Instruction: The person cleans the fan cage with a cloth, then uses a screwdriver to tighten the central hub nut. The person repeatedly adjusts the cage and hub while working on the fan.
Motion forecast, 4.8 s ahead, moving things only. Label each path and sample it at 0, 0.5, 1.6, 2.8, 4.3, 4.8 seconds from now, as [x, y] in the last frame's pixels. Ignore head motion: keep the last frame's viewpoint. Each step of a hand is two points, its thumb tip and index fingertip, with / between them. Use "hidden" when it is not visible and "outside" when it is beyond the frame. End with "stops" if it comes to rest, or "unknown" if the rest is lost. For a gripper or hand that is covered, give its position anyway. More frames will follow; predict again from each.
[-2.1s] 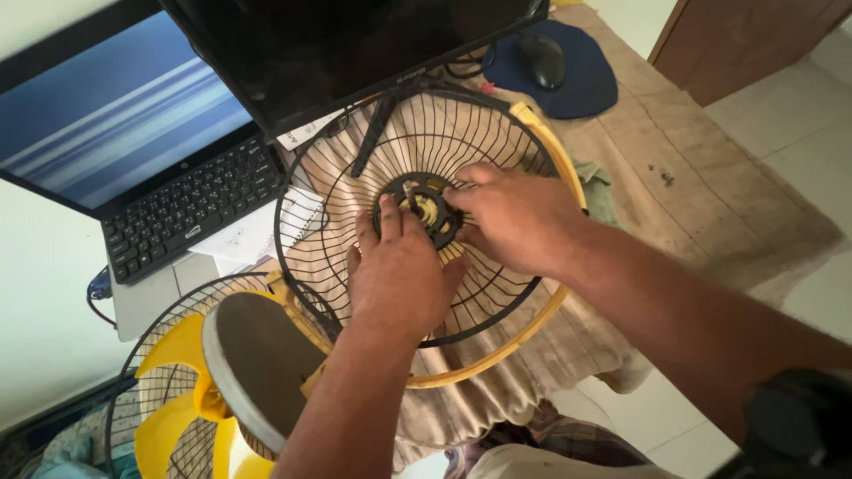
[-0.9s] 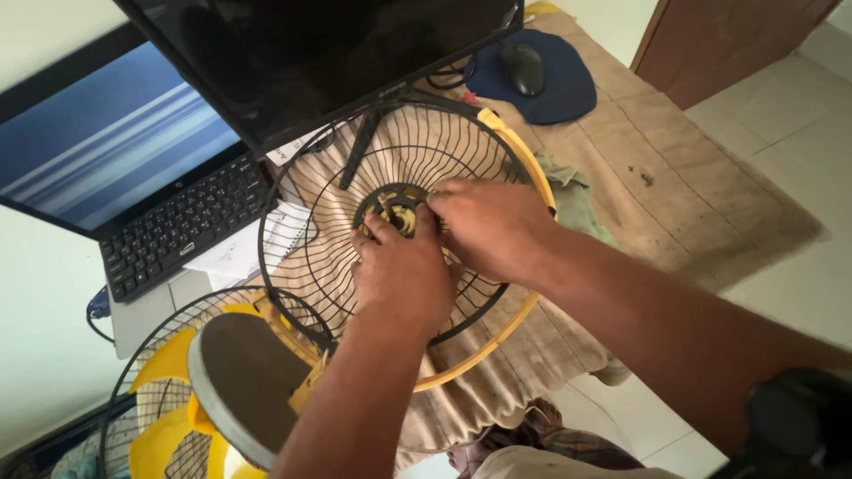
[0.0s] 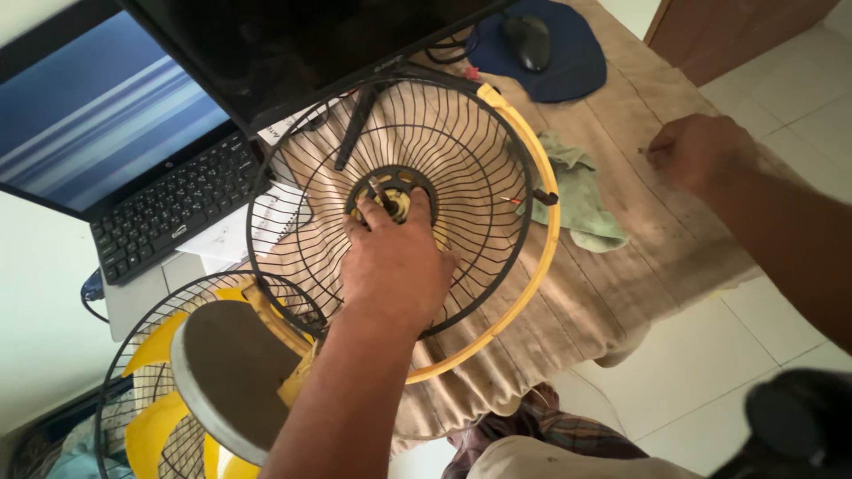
small metal screw: [645, 158] [641, 156] [353, 175] [353, 189] [366, 183] [368, 184]
left hand: [458, 260]/[412, 189] [457, 256]/[410, 188] [444, 253]/[402, 180] [433, 250]/[400, 185] [443, 252]/[394, 187] [444, 257]/[398, 190]
right hand: [654, 161]/[655, 153] [653, 142]/[650, 146] [376, 171]/[360, 167] [372, 187]/[357, 182] [377, 177]/[380, 168] [379, 181]/[379, 173]

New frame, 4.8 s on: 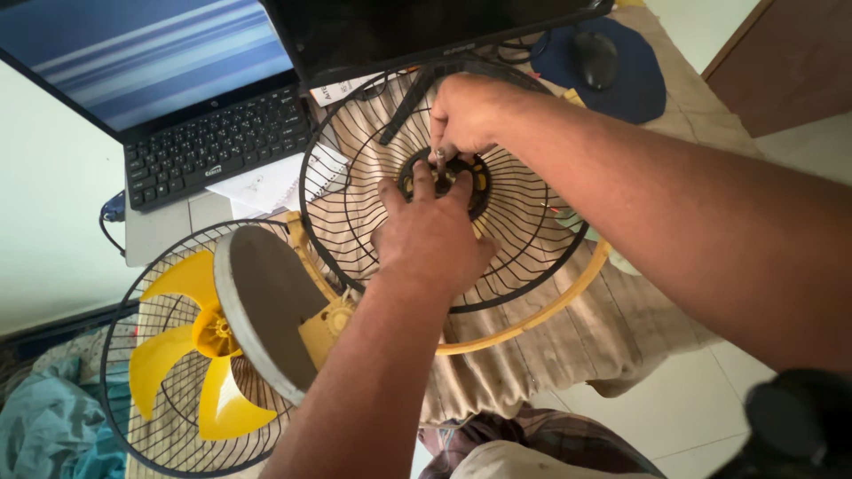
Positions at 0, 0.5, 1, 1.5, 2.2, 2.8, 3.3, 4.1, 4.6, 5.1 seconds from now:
green cloth: [599, 239] [599, 239] [599, 239] [588, 212] [646, 172] [570, 184] stops
red and clear screwdriver: hidden [565, 209] [565, 209] [565, 209] [565, 209] [587, 240] [671, 50] [442, 87] [444, 86] [427, 86]
right hand: [438, 161]/[439, 154] [671, 44]/[671, 69] [641, 251]/[643, 222] [608, 272]/[610, 237] [669, 176]/[681, 167] [597, 265]/[606, 250] [692, 86]/[691, 93] [447, 66]/[444, 32] [439, 70]/[455, 37] [424, 57]/[419, 26]

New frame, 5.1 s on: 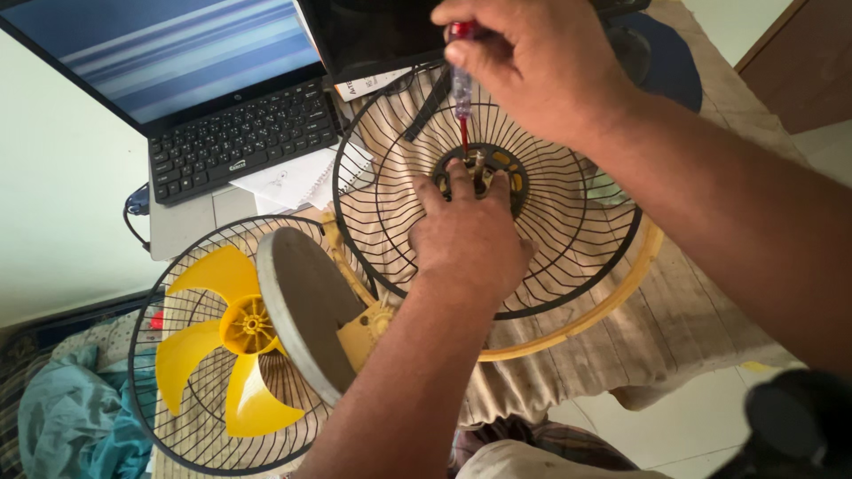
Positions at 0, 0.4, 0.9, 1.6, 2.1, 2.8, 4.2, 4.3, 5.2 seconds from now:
right hand: [455, 57]/[452, 25] [454, 61]/[467, 35] [450, 75]/[455, 45] [447, 73]/[453, 44] [436, 81]/[445, 41] [438, 95]/[446, 44] [457, 90]/[454, 38] [449, 87]/[452, 26] [430, 105]/[420, 29]

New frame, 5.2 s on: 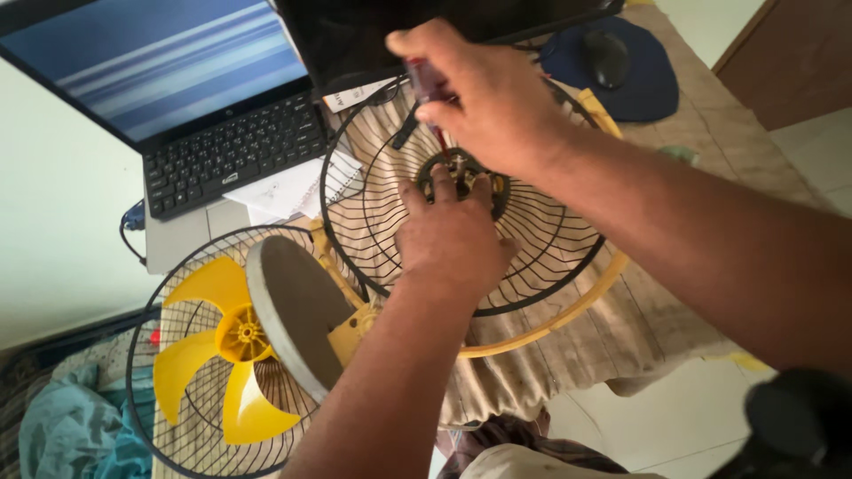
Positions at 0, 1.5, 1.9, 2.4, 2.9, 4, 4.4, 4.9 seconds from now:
red and clear screwdriver: [430, 104] [687, 223] stops
small metal screw: hidden [708, 205] [719, 186] [508, 186] [484, 191] [479, 199] [484, 201] hidden
left hand: [515, 250]/[479, 177] [522, 248]/[473, 175] [505, 266]/[477, 177] [498, 263]/[459, 176] [487, 264]/[458, 203] [488, 265]/[442, 184] [489, 257]/[452, 182] [478, 198]/[464, 168]
right hand: [412, 113]/[397, 41] [705, 204]/[720, 205] [733, 164]/[734, 163] [518, 188]/[515, 172] [495, 190]/[492, 188] [487, 202]/[489, 189] [494, 210]/[500, 204] [506, 234]/[488, 216]

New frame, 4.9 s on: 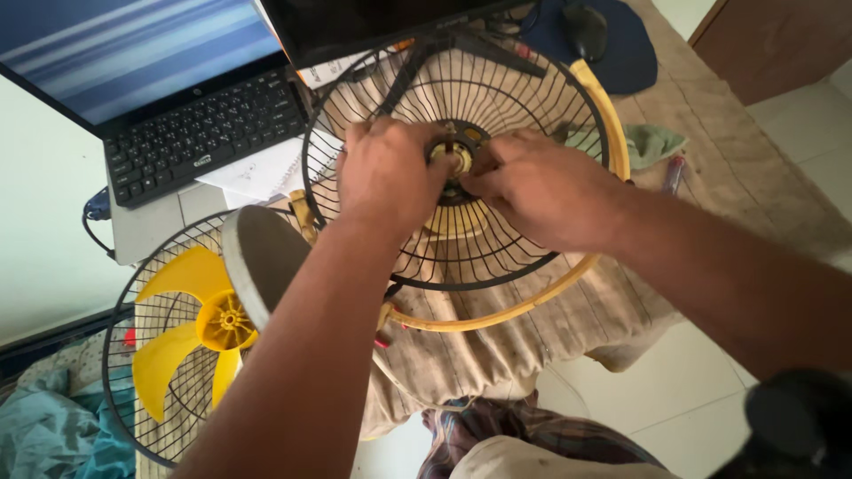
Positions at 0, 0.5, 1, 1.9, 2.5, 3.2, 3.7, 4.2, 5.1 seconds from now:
table fan with black wire cage, yellow frame and grey base: [454, 164] [453, 165] [449, 161] [446, 160] [441, 162] [431, 163] [430, 151] [441, 154] [447, 161]
left hand: [455, 168]/[439, 138] [457, 162]/[440, 143] [452, 155]/[435, 141] [429, 187]/[406, 134] [314, 293]/[234, 263] [301, 319]/[304, 308] [303, 303]/[313, 294] [321, 291]/[327, 286] [319, 298]/[330, 300]
right hand: [485, 204]/[466, 187] [498, 190]/[477, 168] [529, 281]/[513, 253] [519, 286]/[497, 265] [527, 287]/[503, 263] [476, 208]/[465, 129] [593, 257]/[594, 238] [447, 209]/[475, 151] [447, 198]/[471, 149]

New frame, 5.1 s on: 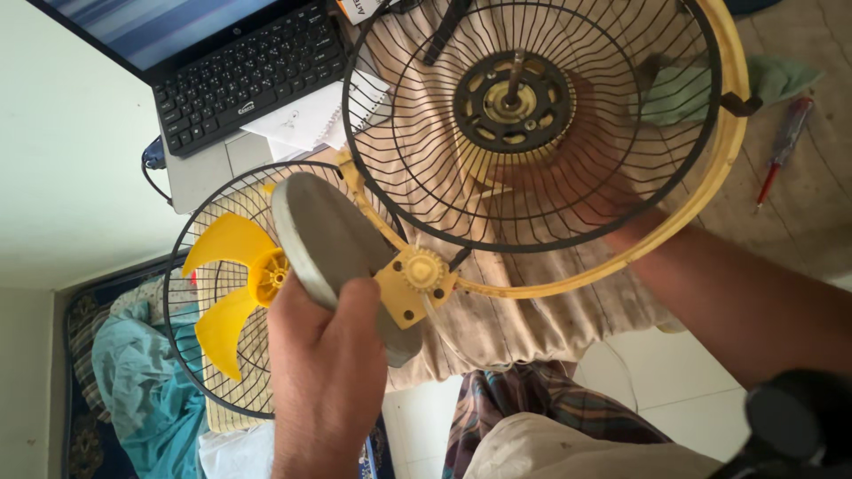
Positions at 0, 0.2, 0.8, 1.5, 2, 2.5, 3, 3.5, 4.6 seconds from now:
left hand: [360, 286]/[373, 284] [366, 276]/[363, 261] [366, 274]/[351, 257] [364, 277]/[359, 247] [351, 284]/[348, 269] [386, 227]/[275, 157] [535, 118]/[524, 103] [526, 115]/[522, 112] [537, 119]/[515, 112]
right hand: [510, 148]/[546, 86] [509, 148]/[545, 88] [509, 150]/[541, 94] [511, 150]/[536, 102] [513, 146]/[536, 101] [513, 145]/[532, 104] [514, 144]/[529, 108] [513, 146]/[526, 113] [519, 146]/[525, 123]

